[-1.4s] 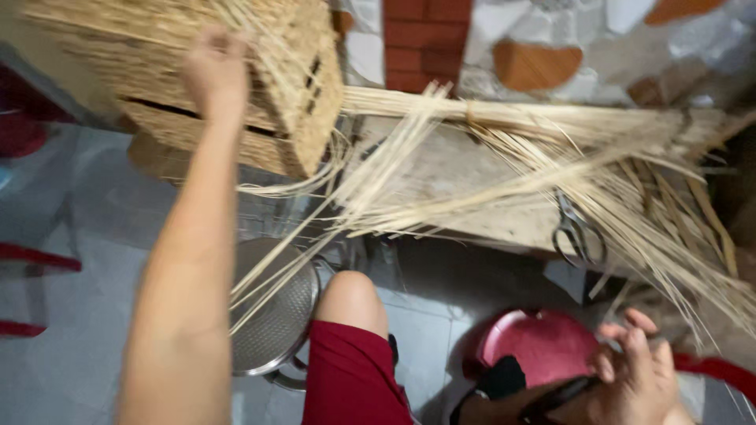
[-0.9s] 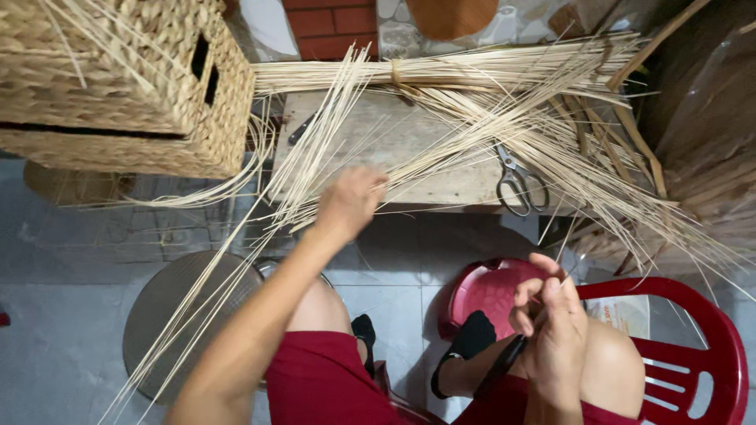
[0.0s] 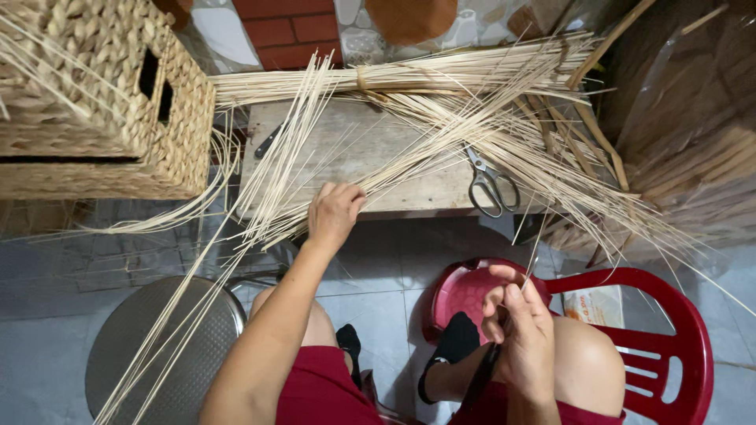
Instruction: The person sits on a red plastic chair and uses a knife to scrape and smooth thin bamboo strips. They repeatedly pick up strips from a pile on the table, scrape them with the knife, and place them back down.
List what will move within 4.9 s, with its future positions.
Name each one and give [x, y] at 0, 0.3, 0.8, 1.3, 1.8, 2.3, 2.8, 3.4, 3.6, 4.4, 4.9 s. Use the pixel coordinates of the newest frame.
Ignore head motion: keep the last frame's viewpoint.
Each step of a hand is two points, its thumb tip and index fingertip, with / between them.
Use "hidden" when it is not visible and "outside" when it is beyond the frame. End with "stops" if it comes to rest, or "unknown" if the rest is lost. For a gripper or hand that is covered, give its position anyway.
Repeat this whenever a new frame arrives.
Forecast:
black-handled knife: [503, 325] [494, 336] [478, 340] [475, 336] [451, 339] [442, 336] [422, 342] [427, 344] stops
thin bamboo strip: hidden [331, 156] [299, 158] [297, 176] [214, 234] [194, 253] hidden hidden hidden hidden hidden
left hand: [363, 200]/[360, 197] [338, 160]/[335, 156] [298, 132]/[299, 125] [299, 189]/[302, 181] [213, 238]/[211, 231] [199, 263]/[193, 256] [326, 232]/[322, 220] [342, 220]/[339, 218] [346, 220]/[341, 218] [353, 182]/[351, 181] [350, 176]/[347, 174]
right hand: [514, 288]/[496, 272] [505, 288]/[486, 272] [482, 291]/[465, 276] [469, 293]/[456, 278] [437, 300]/[427, 282] [429, 299]/[418, 282] [420, 293]/[397, 289] [420, 299]/[395, 299] stops

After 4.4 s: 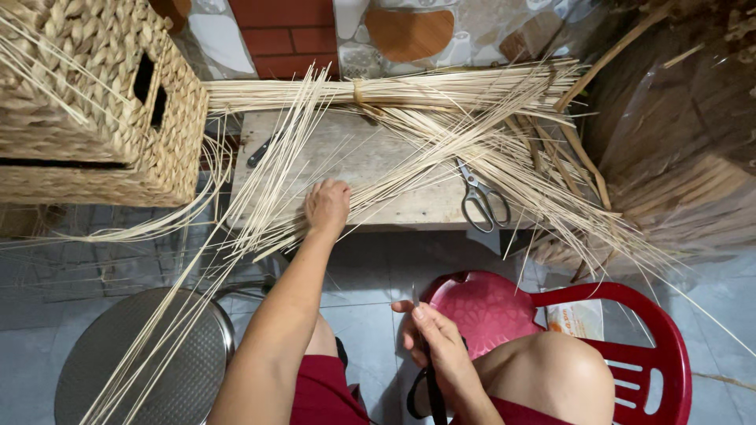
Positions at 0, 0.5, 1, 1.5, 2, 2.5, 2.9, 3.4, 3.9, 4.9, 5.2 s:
black-handled knife: [425, 352] [426, 356] [426, 351] [427, 354] [424, 354] [400, 371] [407, 359] [404, 360] [401, 361] [413, 359] [411, 358]
thin bamboo strip: hidden [397, 130] [393, 120] [391, 163] [365, 167] [361, 196] [195, 228] [178, 260] hidden hidden hidden
left hand: [348, 192]/[346, 190] [347, 186]/[344, 183] [346, 171]/[349, 170] [321, 260]/[335, 258] [331, 287]/[338, 277] [325, 320]/[332, 314] [165, 331]/[164, 324] [103, 371]/[103, 368] [107, 366]/[99, 357] [338, 210]/[338, 206] [339, 211]/[337, 206]
right hand: [420, 308]/[395, 309] [420, 309]/[395, 310] [418, 314]/[400, 304] [417, 315]/[401, 298] [413, 315]/[397, 299] [383, 340]/[371, 308] [394, 326]/[379, 306] [390, 327]/[374, 309] [386, 330]/[372, 315] [395, 329]/[380, 319] [394, 328]/[380, 318]

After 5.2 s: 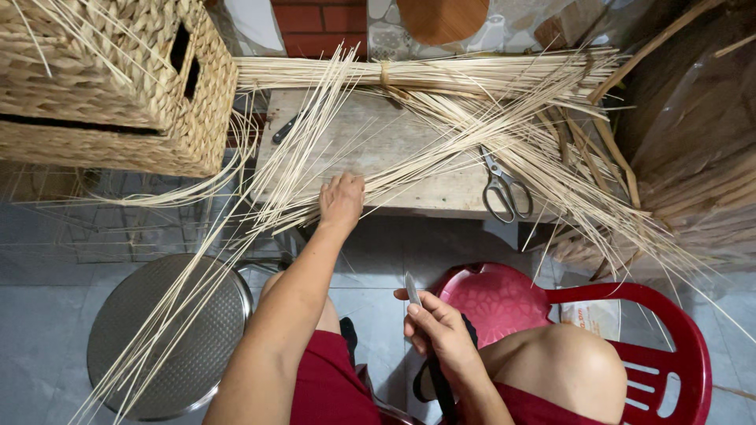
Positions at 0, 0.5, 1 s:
left hand: [361, 192]/[359, 187] [359, 188]/[359, 186] [381, 176]/[379, 172]

